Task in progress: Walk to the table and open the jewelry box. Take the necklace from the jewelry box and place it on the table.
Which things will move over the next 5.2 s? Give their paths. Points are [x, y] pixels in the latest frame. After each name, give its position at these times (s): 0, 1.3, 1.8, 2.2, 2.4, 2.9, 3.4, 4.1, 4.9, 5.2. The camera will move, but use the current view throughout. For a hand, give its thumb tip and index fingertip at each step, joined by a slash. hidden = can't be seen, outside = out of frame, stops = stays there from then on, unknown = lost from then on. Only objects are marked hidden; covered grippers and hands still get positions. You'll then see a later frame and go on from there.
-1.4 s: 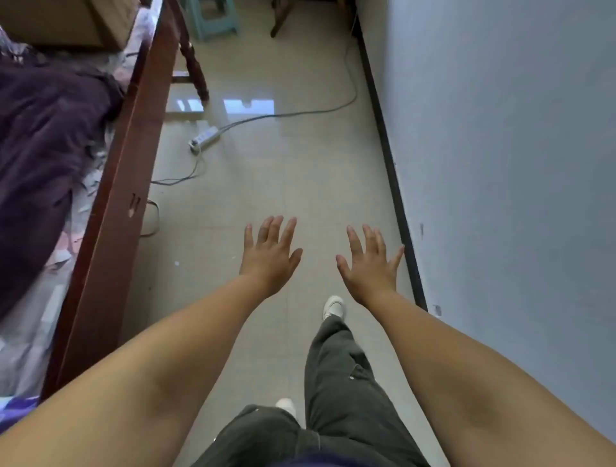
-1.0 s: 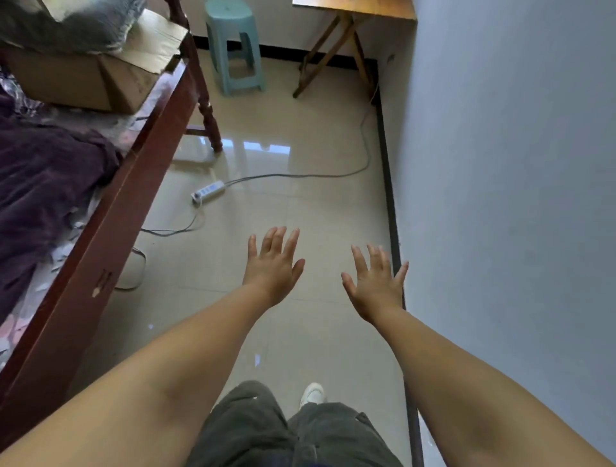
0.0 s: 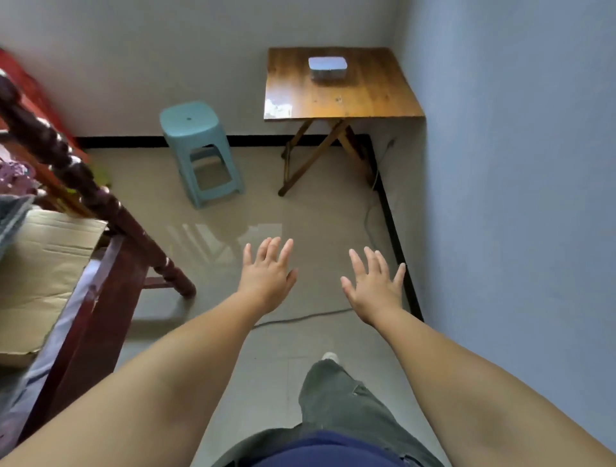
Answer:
silver necklace with round pendant: hidden hidden hidden hidden hidden [317, 61] [317, 61] [318, 65] [356, 59] [342, 72]
left hand: [294, 264]/[287, 236] [316, 70]/[312, 61] [321, 77]/[320, 64] [317, 80]/[317, 66] [320, 67]/[311, 53] [311, 71]/[309, 68] [312, 70]/[310, 68] [311, 70]/[309, 65] [347, 47]/[347, 47] [336, 54]/[338, 56]
right hand: [345, 274]/[353, 248] [344, 76]/[347, 70] [331, 78]/[330, 69] [330, 74]/[330, 72] [330, 66]/[331, 65] [341, 42]/[342, 41] [337, 47]/[337, 46] [316, 64]/[317, 67] [364, 69]/[362, 68] [349, 81]/[347, 80]

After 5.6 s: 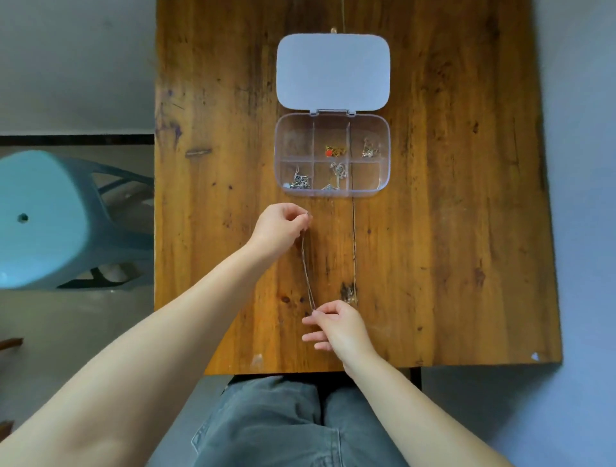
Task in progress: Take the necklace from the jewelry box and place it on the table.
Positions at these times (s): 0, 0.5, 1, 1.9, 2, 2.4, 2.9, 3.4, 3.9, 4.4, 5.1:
gold necklace with red pendant: [334, 151] [334, 151] [329, 154] [368, 175] [371, 215] [367, 271] stops
thin necklace with flower pendant: [370, 149] [370, 149] [370, 149] [370, 149] [370, 149] [370, 149] [370, 149] [366, 147] [369, 127] [451, 216] [413, 264]
left hand: [306, 212]/[312, 219] [301, 205]/[300, 207] [310, 196]/[307, 190] [340, 146]/[351, 161] [349, 171]/[359, 190] [357, 235]/[361, 245] [354, 218]/[358, 215] [345, 184]/[349, 185] [364, 163]/[357, 130] [436, 176]/[417, 195] [420, 216]/[413, 217]
right hand: [315, 307]/[313, 309] [317, 286]/[328, 297] [336, 148]/[328, 146] [397, 200]/[390, 191] [392, 253]/[388, 249] [366, 300]/[366, 303] [381, 260]/[381, 263] [379, 135]/[366, 142] [374, 125]/[371, 123] [455, 238]/[450, 233] [409, 296]/[411, 301]

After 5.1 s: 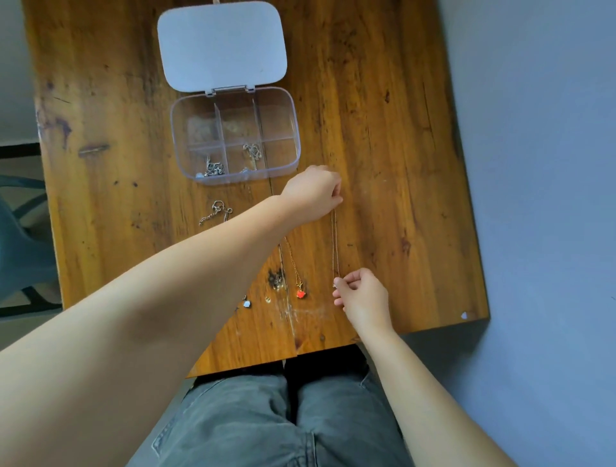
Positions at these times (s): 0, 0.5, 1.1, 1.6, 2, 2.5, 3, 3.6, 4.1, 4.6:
silver necklace with pale blue round pendant: [211, 168] [211, 168] [200, 176] [230, 144] [375, 186] [381, 247] [378, 253] stops
silver necklace with small charm: [251, 152] [251, 152] [251, 152] [251, 152] [251, 152] [251, 152] [251, 152] [246, 166] [236, 148] [367, 172]
left hand: [340, 193]/[334, 194] [184, 178]/[177, 168] [193, 177]/[177, 150] [234, 156]/[236, 160] [336, 154]/[331, 174] [379, 196]/[377, 201] [301, 176]/[305, 172] [203, 184]/[199, 182] [214, 182]/[215, 150] [332, 145]/[325, 173]
right hand: [339, 276]/[342, 280] [231, 167]/[226, 170] [192, 170]/[203, 181] [226, 122]/[215, 124] [407, 201]/[402, 199] [381, 282]/[384, 284] [367, 221]/[368, 222] [247, 168]/[241, 173] [233, 159]/[229, 159] [406, 191]/[401, 184]

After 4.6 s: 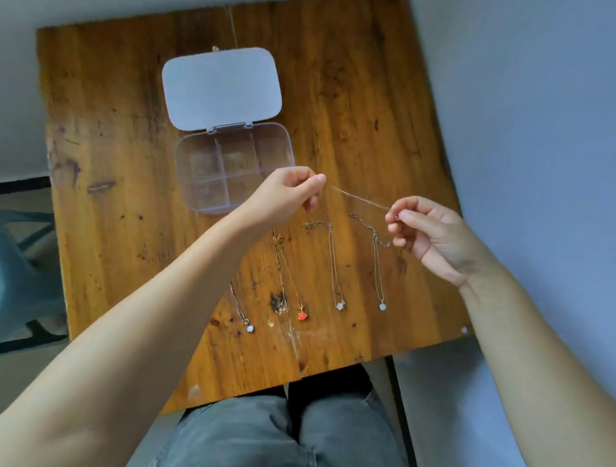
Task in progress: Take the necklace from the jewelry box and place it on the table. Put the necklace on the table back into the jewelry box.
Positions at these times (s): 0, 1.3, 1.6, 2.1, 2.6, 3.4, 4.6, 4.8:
silver necklace with round pendant: [237, 300] [237, 300] [237, 300] [231, 282] [217, 267] [200, 140] [202, 166] [202, 166]
gold necklace with red pendant: [290, 274] [290, 274] [290, 274] [290, 274] [290, 274] [290, 274] [290, 261] [288, 265]
silver necklace with small charm: [360, 198] [412, 223] stops
left hand: [325, 175]/[320, 201] [325, 221]/[319, 225] [204, 278]/[203, 285] [252, 332]/[239, 321] [240, 272]/[235, 259] [187, 140]/[194, 142] [307, 301]/[295, 290] [288, 297]/[287, 298]
right hand: [397, 215]/[392, 210] [418, 249]/[406, 249] [326, 238]/[314, 245] [221, 242]/[220, 230] [202, 228]/[201, 238] [194, 108]/[190, 110] [282, 240]/[285, 238] [287, 232]/[284, 235]

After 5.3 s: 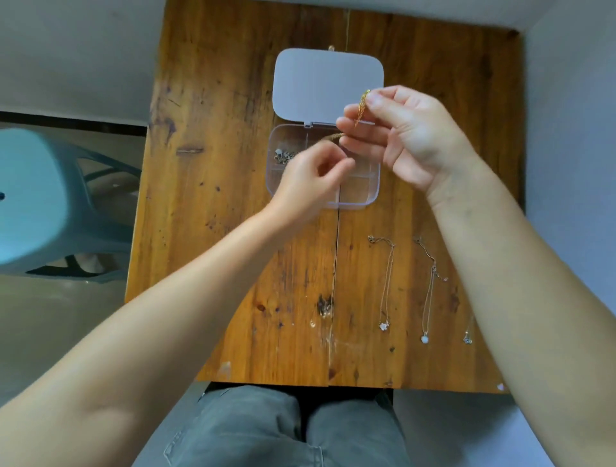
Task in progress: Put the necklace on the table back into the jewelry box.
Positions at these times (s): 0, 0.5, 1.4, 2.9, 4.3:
gold necklace with red pendant: [357, 119] [345, 127] [320, 155] stops
silver necklace with pale blue round pendant: [430, 287] [430, 287] [430, 287] [323, 145] [289, 188]
silver necklace with small charm: [469, 329] [469, 329] [469, 329] [469, 329] [474, 298]
left hand: [350, 161]/[351, 167] [336, 140]/[345, 142] [345, 172]/[344, 178] [281, 170]/[284, 171] [470, 253]/[488, 230]
right hand: [366, 98]/[362, 99] [355, 93]/[351, 94] [405, 141]/[393, 140] [366, 93]/[360, 78] [458, 337]/[471, 334]

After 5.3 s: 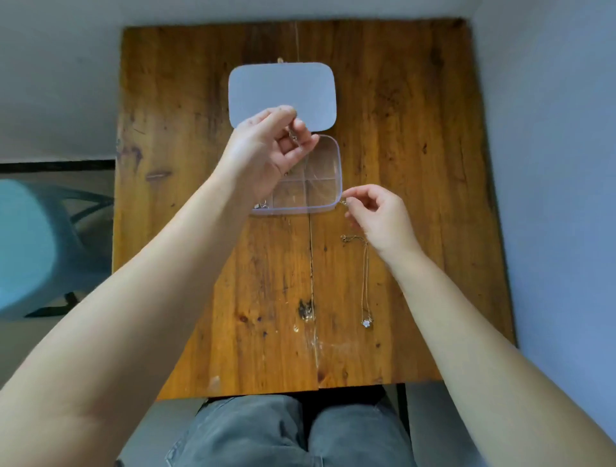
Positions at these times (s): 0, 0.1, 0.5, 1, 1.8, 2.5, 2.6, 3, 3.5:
thin necklace with flower pendant: [366, 279] [366, 279] [366, 279] [366, 279] [371, 282] [474, 271] [468, 269] [465, 266] [458, 287]
silver necklace with small charm: [318, 176] [289, 181] [285, 197] stops
left hand: [300, 115]/[299, 115] [258, 117]/[259, 115] [276, 168]/[281, 166] [279, 184]/[291, 192] [372, 312]/[363, 303] [470, 312]/[464, 305] [463, 308]/[454, 300] [436, 283]/[423, 279] [228, 110]/[214, 98]
right hand: [351, 198]/[344, 195] [322, 188]/[315, 186] [298, 187]/[296, 186] [368, 185]/[359, 186] [377, 235]/[372, 239] [459, 210]/[447, 205] [455, 214]/[442, 210] [452, 212]/[436, 205] [350, 115]/[353, 107]

